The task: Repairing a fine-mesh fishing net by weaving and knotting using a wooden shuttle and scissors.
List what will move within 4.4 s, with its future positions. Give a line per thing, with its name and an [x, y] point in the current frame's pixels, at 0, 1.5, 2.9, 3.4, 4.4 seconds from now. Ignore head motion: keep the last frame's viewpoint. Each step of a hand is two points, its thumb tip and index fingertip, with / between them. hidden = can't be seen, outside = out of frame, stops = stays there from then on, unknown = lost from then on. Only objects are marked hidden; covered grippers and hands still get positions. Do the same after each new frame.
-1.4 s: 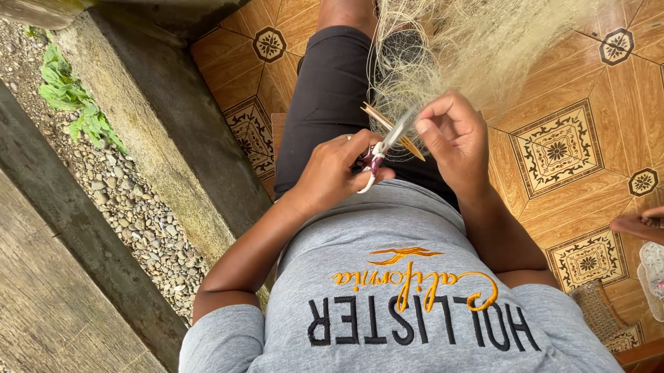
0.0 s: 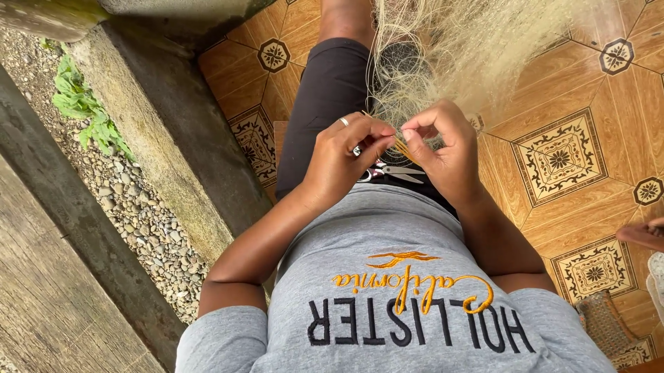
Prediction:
pale fine-mesh fishing net: [456, 54] [454, 50] [449, 57] [446, 58] [444, 63]
left hand: [394, 139]/[390, 131] [398, 131]/[400, 113] [364, 102]/[367, 99] [393, 131]/[396, 116] [375, 167]/[378, 160]
right hand: [405, 128]/[406, 128] [417, 121]/[413, 121] [403, 123]/[403, 125] [400, 126]/[403, 127] [409, 121]/[409, 121]

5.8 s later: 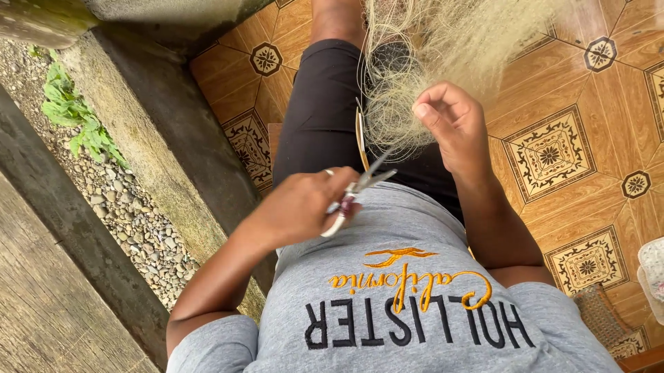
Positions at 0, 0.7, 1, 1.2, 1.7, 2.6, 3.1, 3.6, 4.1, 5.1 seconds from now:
scissors with white and maroon handles: [355, 190] [387, 150] [389, 148] [387, 146] [385, 147] [387, 148] [318, 174] [372, 168] stops
wooden netting shuttle: [360, 137] [360, 137] [360, 137] [360, 137] [360, 137] [360, 137] [360, 137] [360, 142] [385, 142] [399, 82]
pale fine-mesh fishing net: [441, 48] [443, 48] [444, 49] [443, 48] [441, 48] [443, 49] [443, 50] [445, 51] [459, 50] [443, 44]
left hand: [349, 209]/[344, 192] [385, 163]/[377, 153] [385, 159]/[378, 148] [385, 155]/[378, 147] [386, 154]/[376, 149] [379, 157]/[380, 153] [303, 174]/[322, 155] [354, 167]/[366, 158] [372, 149]/[374, 147] [410, 103]/[399, 109]
right hand: [414, 105]/[413, 107] [412, 118]/[410, 120] [409, 122]/[409, 122] [411, 125]/[411, 124] [415, 129]/[416, 127] [414, 127]/[415, 127] [440, 115]/[440, 117] [448, 115]/[447, 115] [454, 118]/[452, 120] [426, 114]/[430, 113]

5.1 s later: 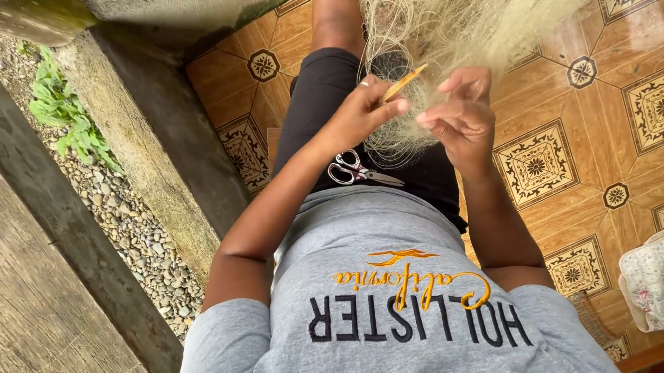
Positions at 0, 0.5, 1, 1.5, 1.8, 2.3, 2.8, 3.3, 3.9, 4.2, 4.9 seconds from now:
wooden netting shuttle: [396, 88] [343, 46] [343, 52] [315, 44] [334, 55] [329, 68] [322, 71] [322, 74] [325, 79] [334, 85] [347, 80]
pale fine-mesh fishing net: [441, 50] [413, 78] [414, 79] [412, 84] [410, 86] [419, 76] [428, 75] [426, 63] [426, 63] [429, 66] [437, 71]
left hand: [406, 107]/[396, 113] [360, 54]/[360, 62] [357, 57]/[353, 44] [326, 42]/[332, 31] [342, 62]/[345, 53] [338, 72]/[333, 78] [334, 70]/[333, 77] [338, 71]/[337, 77] [342, 78]/[342, 83] [350, 82]/[349, 84] [355, 76]/[355, 81]
right hand: [422, 118]/[426, 118] [422, 74]/[423, 69] [416, 78]/[432, 83] [412, 87]/[434, 20] [426, 85]/[411, 49] [420, 116]/[409, 96] [418, 132]/[421, 115] [406, 90]/[399, 82] [387, 104]/[380, 94] [390, 107]/[382, 85] [399, 116]/[383, 98]

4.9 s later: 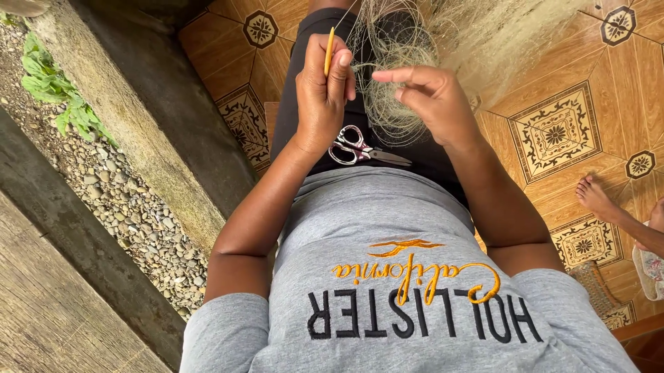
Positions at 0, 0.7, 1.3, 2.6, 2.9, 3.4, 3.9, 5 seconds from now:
wooden netting shuttle: [329, 57] [317, 32] [326, 24] [337, 34] [318, 29] [374, 100] [378, 93] [383, 98]
pale fine-mesh fishing net: [438, 44] [426, 56] [424, 52] [449, 36] stops
left hand: [347, 52]/[348, 58] [337, 23]/[344, 31] [347, 11]/outside [357, 32]/[361, 37] [334, 31]/[337, 7] [362, 110]/[367, 98] [369, 109]/[369, 94] [389, 107]/[393, 79]
right hand: [397, 95]/[380, 76] [415, 75]/[412, 32] [417, 67]/[416, 26] [403, 85]/[402, 76] [417, 81]/[415, 75] [417, 79]/[416, 69] [404, 77]/[400, 73] [401, 80]/[409, 82]

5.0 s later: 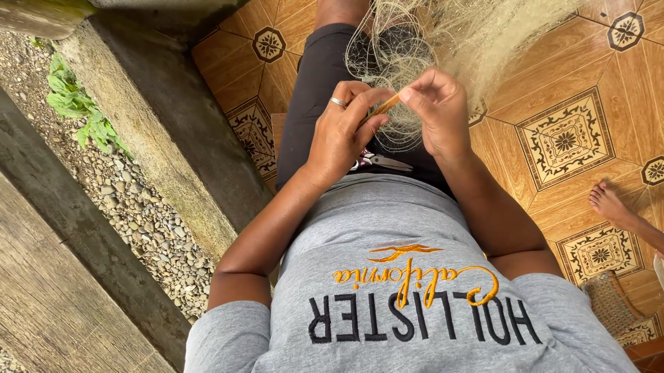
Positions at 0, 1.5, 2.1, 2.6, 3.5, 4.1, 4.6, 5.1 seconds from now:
wooden netting shuttle: [382, 108] [371, 108] [377, 111] [399, 105] [412, 78] [385, 99] [344, 100] [392, 72]
left hand: [388, 116]/[391, 90] [349, 126]/[356, 104] [358, 128]/[364, 112] [381, 125]/[381, 107] [411, 87]/[413, 71] [396, 104]/[392, 88] [343, 106]/[355, 97] [412, 80]/[408, 57]
right hand: [401, 90]/[409, 92] [411, 101]/[409, 82] [397, 105]/[399, 93] [393, 111]/[399, 107] [396, 107]/[397, 93] [405, 100]/[401, 92] [424, 116]/[421, 108] [443, 111]/[438, 99]

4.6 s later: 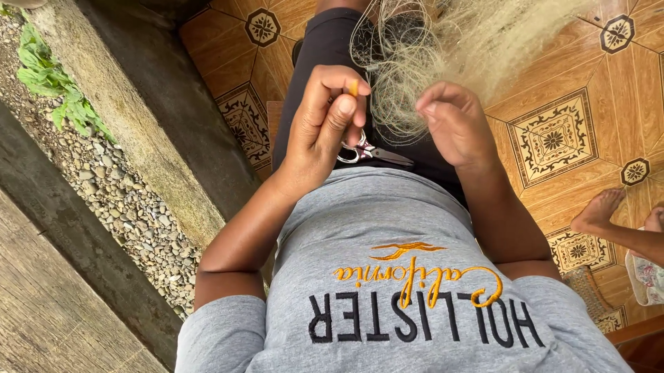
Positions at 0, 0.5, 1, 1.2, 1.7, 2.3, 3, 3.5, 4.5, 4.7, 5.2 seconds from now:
wooden netting shuttle: [353, 91] [397, 65] [341, 63] [326, 85] [327, 95] [333, 99] [331, 93] [336, 97] [338, 95] [325, 90] [356, 109]
pale fine-mesh fishing net: [444, 47] [456, 37] [450, 35] [446, 41] [453, 46] stops
left hand: [351, 98]/[364, 89] [418, 73]/[415, 49] [362, 64]/[361, 67] [345, 79]/[346, 88] [347, 90]/[348, 99] [351, 95]/[352, 103] [351, 89]/[351, 96] [356, 93]/[355, 100] [353, 99]/[357, 83] [345, 90]/[348, 73] [383, 119]/[373, 83]
right hand: [427, 111]/[425, 103] [448, 107]/[444, 94] [451, 96]/[451, 59] [430, 105]/[425, 79] [419, 112]/[395, 95] [398, 118]/[387, 105] [395, 114]/[394, 105] [401, 110]/[400, 97] [423, 100]/[419, 92] [426, 98]/[421, 90] [426, 93]/[412, 81]

